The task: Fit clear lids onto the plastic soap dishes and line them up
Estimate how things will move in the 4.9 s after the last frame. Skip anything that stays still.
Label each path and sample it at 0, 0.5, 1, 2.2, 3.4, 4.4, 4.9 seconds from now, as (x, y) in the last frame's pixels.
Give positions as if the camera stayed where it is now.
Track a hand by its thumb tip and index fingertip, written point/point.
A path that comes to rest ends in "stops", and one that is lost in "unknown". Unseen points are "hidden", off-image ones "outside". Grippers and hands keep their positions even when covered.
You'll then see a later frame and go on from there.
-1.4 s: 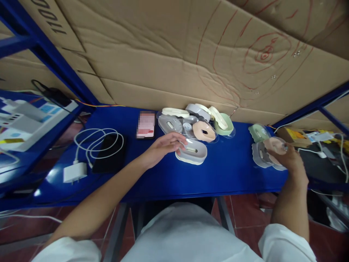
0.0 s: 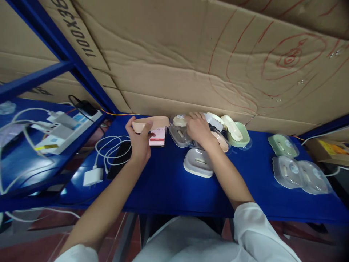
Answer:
pink soap dish insert: (151, 123) (165, 127) (204, 106) (219, 121) stops
cream soap dish base: hidden (162, 136) (161, 128) (180, 127) (260, 175) stops
clear lid with sticker: (181, 121) hidden hidden hidden (176, 160) stops
gray soap dish insert: (287, 172) (287, 172) (287, 172) (287, 172) (285, 176) (202, 214) (221, 216)
cream soap dish base: hidden hidden hidden hidden hidden (201, 228) (193, 218)
clear lid with sticker: (288, 170) (288, 170) (288, 170) (288, 170) (283, 172) (247, 171) (246, 175)
left hand: (151, 122)/(135, 116) (155, 130)/(155, 114) (157, 125)/(152, 115) (167, 131)/(164, 117) (174, 184)/(178, 172) (194, 216)/(181, 181) (197, 229)/(177, 184)
right hand: (185, 124)/(181, 117) (164, 133)/(162, 136) (207, 110)/(204, 109) (188, 139)/(191, 135) (274, 178)/(288, 177) (230, 197)/(232, 178) (230, 218)/(220, 206)

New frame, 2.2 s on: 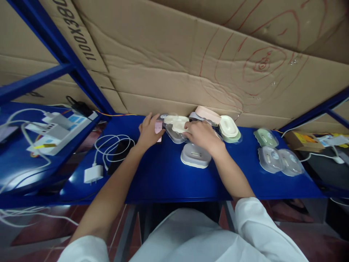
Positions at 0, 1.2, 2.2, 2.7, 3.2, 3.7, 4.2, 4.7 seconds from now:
cream soap dish base: (177, 122) (244, 156) (244, 156) (244, 156) hidden hidden hidden hidden
gray soap dish insert: (270, 159) (267, 161) (200, 193) (216, 185) (242, 154) stops
cream soap dish base: hidden hidden (199, 209) (193, 198) (163, 153) (170, 153) stops
clear lid with sticker: (271, 157) (266, 159) (235, 157) (235, 160) (235, 160) (235, 160) (235, 160) hidden
gray soap dish insert: (290, 163) (290, 163) (290, 163) (290, 163) (290, 163) (285, 161) (212, 186) (164, 183)
clear lid with sticker: (291, 161) (291, 161) (291, 161) (291, 161) (291, 161) (286, 159) (213, 181) (183, 123)
left hand: (164, 129)/(160, 116) (173, 175)/(176, 164) (193, 197)/(179, 173) (196, 206)/(176, 173) (171, 161)/(149, 147) (172, 165)/(159, 149) (223, 213)/(200, 166) (171, 192)/(158, 169)
right hand: (184, 133)/(187, 130) (259, 164)/(270, 163) (223, 181)/(224, 165) (223, 194)/(214, 186) (237, 163)/(238, 152) (275, 161)/(293, 162) (226, 202)/(231, 185) (182, 129)/(185, 120)

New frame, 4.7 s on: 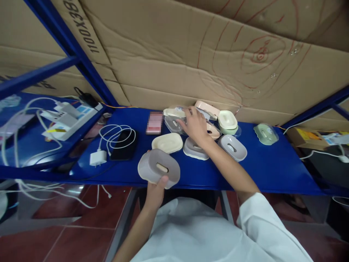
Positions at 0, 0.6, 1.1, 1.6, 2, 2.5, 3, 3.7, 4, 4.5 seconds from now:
gray soap dish insert: (159, 168) (156, 167) (172, 162) (217, 108) (220, 113) stops
cream soap dish base: (155, 180) (149, 179) (162, 173) (168, 168) (167, 156) (182, 101) (185, 108) stops
clear lid with sticker: (179, 114) (187, 111) hidden hidden hidden hidden hidden hidden hidden hidden
green soap dish insert: (266, 134) (266, 134) (266, 134) (266, 134) (266, 134) (266, 134) (256, 143) (236, 163) (174, 172) (145, 171)
clear lid with sticker: (267, 132) (267, 132) (267, 132) (267, 132) (267, 132) (267, 132) (258, 141) (238, 161) (183, 164) (168, 140)
left hand: (165, 176)/(155, 157) (158, 173)/(157, 154) (172, 177)/(173, 156) (173, 171)/(173, 153) (160, 156)/(177, 148) (164, 165)/(160, 149) (160, 161)/(162, 156) (215, 199)/(206, 163) (177, 182)/(179, 166) (141, 178)/(144, 159)
right hand: (179, 120)/(183, 112) (168, 116)/(176, 111) (178, 183)/(171, 169) (226, 112)/(221, 111) (175, 184)/(171, 167) (193, 106)/(187, 103) (244, 110)/(246, 105) (226, 189)/(233, 171) (188, 180)/(190, 162) (168, 168)/(164, 153)

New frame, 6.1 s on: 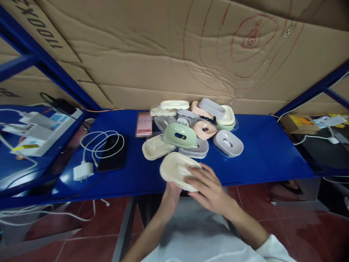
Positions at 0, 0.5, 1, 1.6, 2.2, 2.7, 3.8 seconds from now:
gray soap dish insert: (228, 143) (228, 143) (235, 143) (231, 151) (222, 164) (187, 172) (184, 169)
cream soap dish base: (180, 171) (223, 131) (233, 141) (233, 141) (233, 141) (233, 141) (190, 182)
left hand: (171, 178)/(179, 162) (176, 176)/(178, 167) (174, 172)/(176, 164) (215, 182)/(220, 173) (215, 186)/(212, 165) (180, 188)/(184, 180) (182, 187)/(184, 178)
right hand: (191, 192)/(185, 181) (225, 145)/(223, 139) (227, 152)/(229, 145) (235, 161)/(233, 157) (231, 181)/(228, 178) (217, 169)/(212, 164) (201, 184)/(202, 174)

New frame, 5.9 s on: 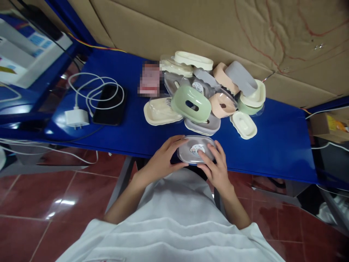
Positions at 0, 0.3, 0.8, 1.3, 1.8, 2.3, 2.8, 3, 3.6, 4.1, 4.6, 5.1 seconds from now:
gray soap dish insert: (196, 150) (196, 151) (254, 153) (275, 142) stops
cream soap dish base: (161, 111) (161, 111) (161, 111) (161, 111) (161, 111) (161, 111) (161, 111) (161, 111) (161, 111) (161, 111) (164, 111) (168, 124)
clear lid with sticker: (196, 149) (197, 150) (255, 152) (277, 140) stops
green soap dish insert: (191, 104) (191, 104) (191, 104) (191, 104) (191, 104) (191, 104) (191, 104) (191, 104) (191, 104) (191, 104) (191, 104) (211, 123)
clear lid with sticker: (164, 108) (164, 108) (164, 108) (164, 108) (164, 108) (164, 108) (172, 108) (183, 131) (191, 142) (194, 147) (293, 116) (287, 116)
gray soap dish with cream base: (203, 124) (203, 124) (203, 124) (201, 125) (200, 142) (192, 145) (192, 144) (193, 144) (191, 144) (194, 150) (290, 119) (286, 118)
left hand: (187, 163)/(188, 139) (187, 163)/(189, 140) (161, 138)/(162, 125) (182, 148)/(186, 140) (187, 154)/(188, 147) (181, 154)/(184, 147) (163, 119)/(166, 110) (173, 141)/(176, 134) (182, 154)/(185, 143) (182, 159)/(184, 149) (163, 134)/(164, 119) (164, 141)/(168, 137)
right hand: (200, 163)/(197, 153) (199, 164)/(198, 153) (246, 163)/(261, 155) (216, 139)/(218, 126) (207, 155)/(206, 147) (197, 162)/(194, 153) (196, 159)/(198, 144) (197, 161)/(221, 144) (197, 159)/(198, 145) (196, 163)/(197, 148) (287, 120)/(300, 118) (219, 142)/(221, 129)

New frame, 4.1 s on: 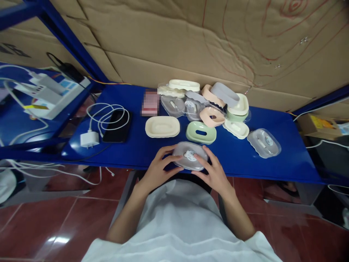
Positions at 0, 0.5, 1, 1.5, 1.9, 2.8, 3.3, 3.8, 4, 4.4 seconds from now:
cream soap dish base: (162, 127) (162, 126) (166, 136) (185, 159) hidden hidden hidden hidden hidden hidden
green soap dish insert: (201, 132) (201, 132) (201, 132) (185, 151) (182, 152) (194, 149) (194, 150) (195, 150) (196, 152) (198, 155)
clear lid with sticker: (190, 155) (277, 119) (269, 119) stops
gray soap dish with cream base: (190, 157) (276, 121) (268, 121) stops
pink soap dish insert: (212, 116) (212, 116) (212, 116) (212, 116) (212, 117) (206, 128) stops
clear lid with sticker: hidden hidden hidden hidden hidden (210, 125) (194, 148) (195, 149) (196, 150) (198, 153)
left hand: (181, 167)/(182, 157) (163, 146)/(162, 133) (163, 152)/(167, 148) (179, 163)/(184, 154) (176, 165)/(180, 155) (189, 161)/(186, 139) (188, 162)/(187, 142) (188, 162)/(188, 145) (189, 164)/(190, 146) (191, 166)/(192, 148)
right hand: (194, 171)/(193, 156) (272, 123)/(284, 119) (213, 148)/(213, 136) (193, 166)/(188, 159) (214, 141)/(209, 131) (214, 133)/(214, 132) (200, 163)/(196, 153) (200, 164)/(197, 151) (201, 166)/(200, 154) (200, 168)/(202, 150)

